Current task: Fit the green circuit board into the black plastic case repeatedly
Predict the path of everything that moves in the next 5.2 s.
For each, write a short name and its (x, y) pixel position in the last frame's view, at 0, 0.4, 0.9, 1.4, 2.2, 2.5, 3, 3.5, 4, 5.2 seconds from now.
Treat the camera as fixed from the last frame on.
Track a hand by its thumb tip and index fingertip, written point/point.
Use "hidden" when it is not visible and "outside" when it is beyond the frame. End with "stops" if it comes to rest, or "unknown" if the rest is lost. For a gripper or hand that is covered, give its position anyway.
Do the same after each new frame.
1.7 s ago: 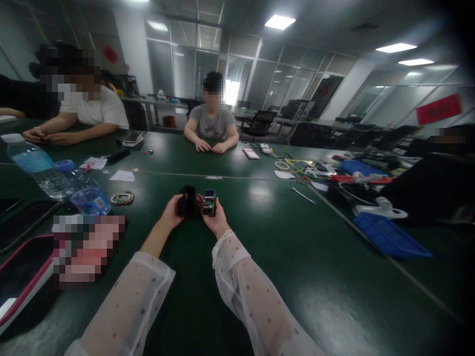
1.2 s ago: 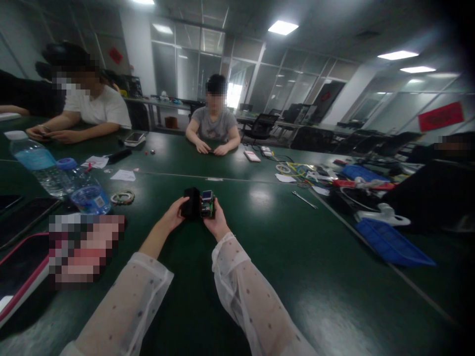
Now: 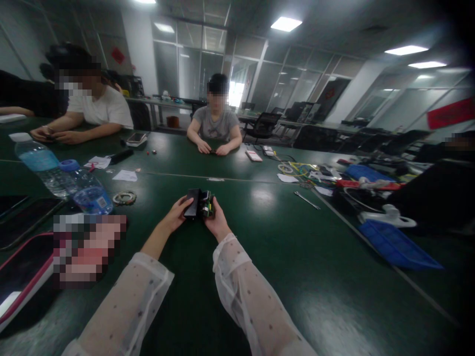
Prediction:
green circuit board: (208, 205) (206, 204) (205, 201) (187, 199) (193, 200) (197, 201) hidden hidden hidden (210, 205)
black plastic case: (193, 204) (198, 202) (197, 202) (185, 206) (191, 204) (191, 199) (208, 202) (209, 202) (209, 202) (186, 197)
left hand: (194, 200)/(191, 196) (199, 199)/(193, 193) (204, 207)/(197, 197) (188, 198)/(194, 195) (195, 201)/(194, 196) (196, 201)/(192, 195) (211, 205)/(206, 192) (211, 207)/(207, 194) (211, 207)/(208, 194) (182, 194)/(188, 192)
right hand: (212, 198)/(206, 196) (211, 198)/(210, 194) (204, 205)/(210, 192) (212, 200)/(212, 194) (212, 200)/(211, 193) (209, 199)/(208, 192) (214, 198)/(203, 200) stops

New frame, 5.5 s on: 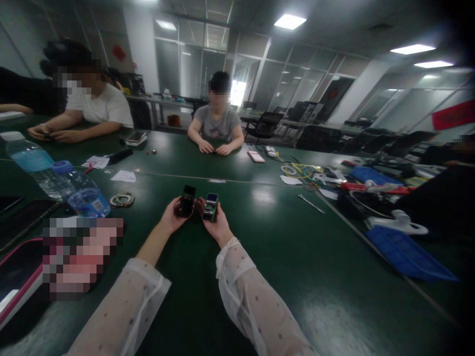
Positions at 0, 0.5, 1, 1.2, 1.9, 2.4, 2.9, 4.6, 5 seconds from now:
green circuit board: (210, 207) (210, 208) (209, 207) (210, 208) (207, 207) (206, 205) (192, 202) (199, 200) hidden
black plastic case: (187, 201) (190, 203) (192, 205) (193, 204) (198, 204) (197, 202) (189, 208) (204, 201) (195, 207)
left hand: (183, 198)/(189, 197) (187, 198)/(190, 198) (189, 198)/(192, 198) (190, 199)/(192, 199) (198, 199)/(192, 194) (207, 208)/(193, 196) (192, 202)/(194, 198) (199, 202)/(199, 195) (185, 194)/(201, 197)
right hand: (217, 202)/(207, 197) (216, 202)/(206, 198) (216, 202)/(205, 198) (216, 202)/(206, 198) (213, 201)/(208, 198) (205, 206)/(210, 195) (208, 203)/(211, 194) (207, 202)/(206, 199) (196, 209)/(201, 199)

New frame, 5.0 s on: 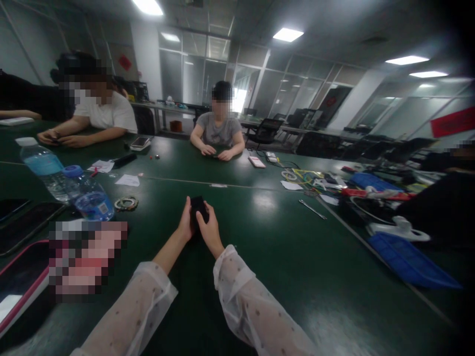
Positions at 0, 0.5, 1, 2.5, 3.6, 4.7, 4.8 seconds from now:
black plastic case: (198, 211) (197, 212) (196, 213) (219, 207) (228, 204) (201, 211) (201, 211)
right hand: (199, 213)/(204, 203) (197, 218)/(202, 202) (195, 221)/(199, 206) (220, 212)/(223, 200) (229, 208)/(234, 200) (205, 216)/(208, 202) (204, 216)/(208, 202)

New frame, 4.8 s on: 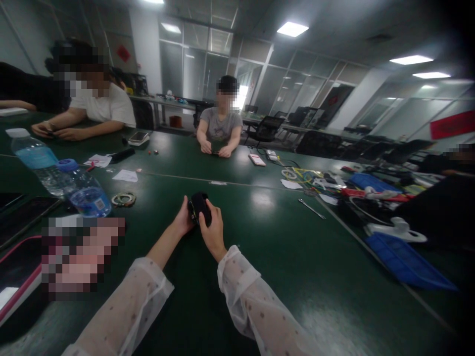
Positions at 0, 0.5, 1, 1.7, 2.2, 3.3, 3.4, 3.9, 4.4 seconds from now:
green circuit board: (191, 211) (204, 206) (206, 203) (192, 208) stops
black plastic case: (200, 209) (212, 207) (212, 203) (203, 207) (219, 203) (213, 208) (213, 208) (214, 207) (223, 202)
right hand: (203, 214)/(207, 200) (218, 206)/(216, 202) (217, 207)/(216, 200) (206, 213)/(211, 198) (220, 209)/(225, 197) (215, 214)/(218, 202) (215, 214)/(218, 202) (216, 213)/(219, 201) (225, 207)/(230, 199)

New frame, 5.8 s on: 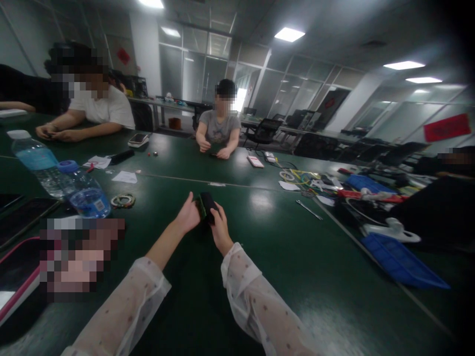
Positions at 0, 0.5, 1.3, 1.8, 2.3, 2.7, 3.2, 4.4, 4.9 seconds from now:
green circuit board: (200, 207) (212, 204) (207, 206) (208, 206) (203, 206) (199, 207) (195, 208) stops
black plastic case: (208, 207) (214, 208) (209, 210) (210, 209) (207, 208) (198, 210) (210, 202) (214, 207) (214, 207)
left hand: (194, 192)/(210, 196) (206, 203)/(206, 198) (210, 209)/(206, 199) (209, 207)/(205, 198) (195, 196)/(207, 200) (189, 198)/(206, 202) (188, 199)/(201, 201) stops
right hand: (214, 209)/(214, 202) (223, 205)/(217, 208) (219, 207)/(216, 206) (219, 207)/(215, 206) (211, 211)/(212, 201) (198, 220)/(201, 203) (207, 214)/(216, 197) (215, 214)/(219, 201) (216, 214)/(219, 202)

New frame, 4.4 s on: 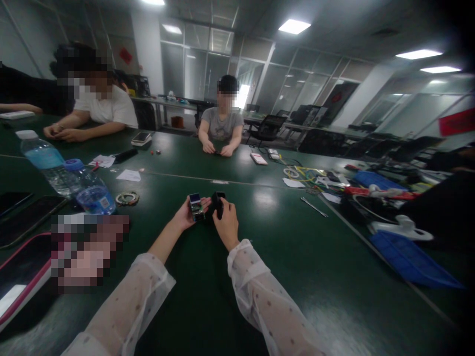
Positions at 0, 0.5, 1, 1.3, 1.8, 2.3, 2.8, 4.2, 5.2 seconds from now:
green circuit board: (196, 208) (196, 208) (196, 207) (196, 207) (197, 206) (198, 205) (197, 206) (213, 201) (206, 203)

